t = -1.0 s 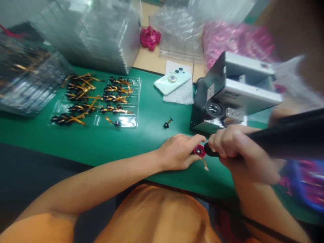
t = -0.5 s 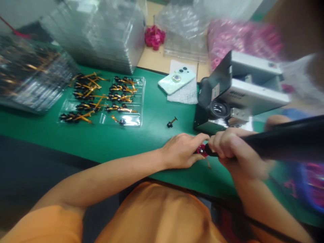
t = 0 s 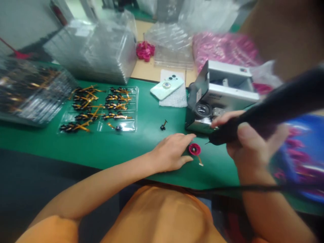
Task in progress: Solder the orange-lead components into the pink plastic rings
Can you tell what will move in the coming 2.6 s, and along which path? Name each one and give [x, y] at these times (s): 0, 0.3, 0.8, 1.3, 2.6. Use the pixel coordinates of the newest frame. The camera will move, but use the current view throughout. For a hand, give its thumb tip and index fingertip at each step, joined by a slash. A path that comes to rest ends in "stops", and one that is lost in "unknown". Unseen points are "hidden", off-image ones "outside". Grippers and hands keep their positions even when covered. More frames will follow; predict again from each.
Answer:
black electric screwdriver: [268, 111] [276, 82] stops
pink plastic ring: hidden hidden [287, 133] [242, 140] [197, 149]
black component with orange lead: [164, 126] [164, 126] [163, 131] [169, 136] hidden
left hand: [191, 159]/[195, 141] [161, 127]/[161, 116] [165, 133]/[161, 135] [171, 137]/[171, 139] [192, 158]/[199, 157]
right hand: [237, 126]/[229, 126] [188, 158]/[196, 149] [276, 135]/[286, 130] [240, 143]/[238, 143] [224, 140]/[235, 129]

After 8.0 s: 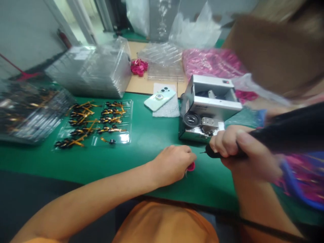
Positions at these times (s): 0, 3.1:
black electric screwdriver: [273, 135] [241, 154]
left hand: [183, 162]/[188, 167] [191, 163]/[191, 162]
right hand: [235, 131]/[234, 154] [216, 148]/[220, 171]

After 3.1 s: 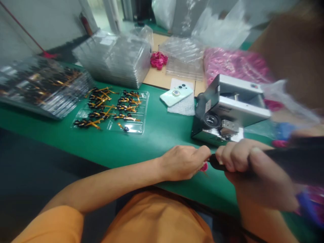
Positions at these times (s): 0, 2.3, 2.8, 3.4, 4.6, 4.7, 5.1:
black electric screwdriver: [278, 159] [292, 134] [291, 106] stops
pink plastic ring: [204, 166] [199, 164] outside outside hidden hidden hidden
bunch of orange-lead components: [127, 118] [127, 118] [127, 118] [127, 118] [129, 108] [130, 108] [138, 104]
left hand: [202, 163]/[202, 162] [203, 173]/[203, 165] [204, 177]/[221, 166] [188, 167]/[190, 159] [136, 113]/[127, 107] [135, 112]/[130, 107] [140, 107]/[139, 106]
right hand: [249, 149]/[243, 173] [231, 142]/[236, 143] [313, 181]/[314, 188] [254, 136]/[259, 133] unknown

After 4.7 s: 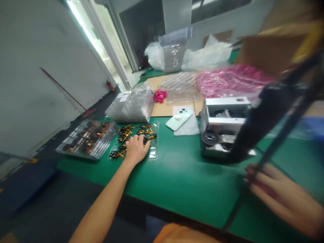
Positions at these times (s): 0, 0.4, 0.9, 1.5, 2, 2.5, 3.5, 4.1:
pink plastic ring: hidden [225, 174] [222, 176] [222, 176] [220, 180] [217, 182] [221, 184] [217, 182]
pink plastic ring: hidden [240, 182] [243, 188] [254, 185] [256, 185] stops
bunch of orange-lead components: [144, 140] [149, 135] [189, 157] [192, 158] stops
black component with orange lead: hidden hidden hidden [174, 162] [167, 156] [216, 179] [220, 183] hidden
left hand: [149, 142]/[144, 139] [152, 137]/[151, 136] [182, 162]/[182, 150] [179, 164]/[175, 163] [170, 156]/[164, 153] [213, 180]/[217, 180] [219, 186]/[225, 187] [223, 194]/[220, 185]

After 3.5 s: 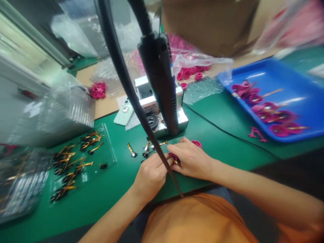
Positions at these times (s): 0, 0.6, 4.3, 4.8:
left hand: [171, 163]/[176, 160] [177, 167]/[174, 160] [178, 158]/[172, 147] [178, 157]/[172, 147]
right hand: [170, 160]/[173, 160] [178, 157]/[184, 148] unknown

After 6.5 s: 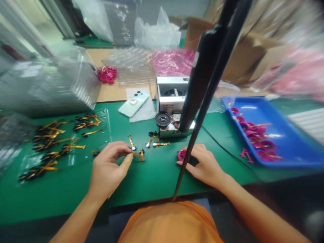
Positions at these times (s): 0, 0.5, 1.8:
pink plastic ring: [182, 156] [170, 160] [168, 160]
black component with orange lead: [138, 156] [169, 168] [172, 182]
left hand: [132, 153]/[132, 153] [168, 160]/[171, 165] [171, 164]/[170, 163]
right hand: [178, 160]/[181, 158] [169, 162]/[170, 162] [173, 102]/[185, 98]

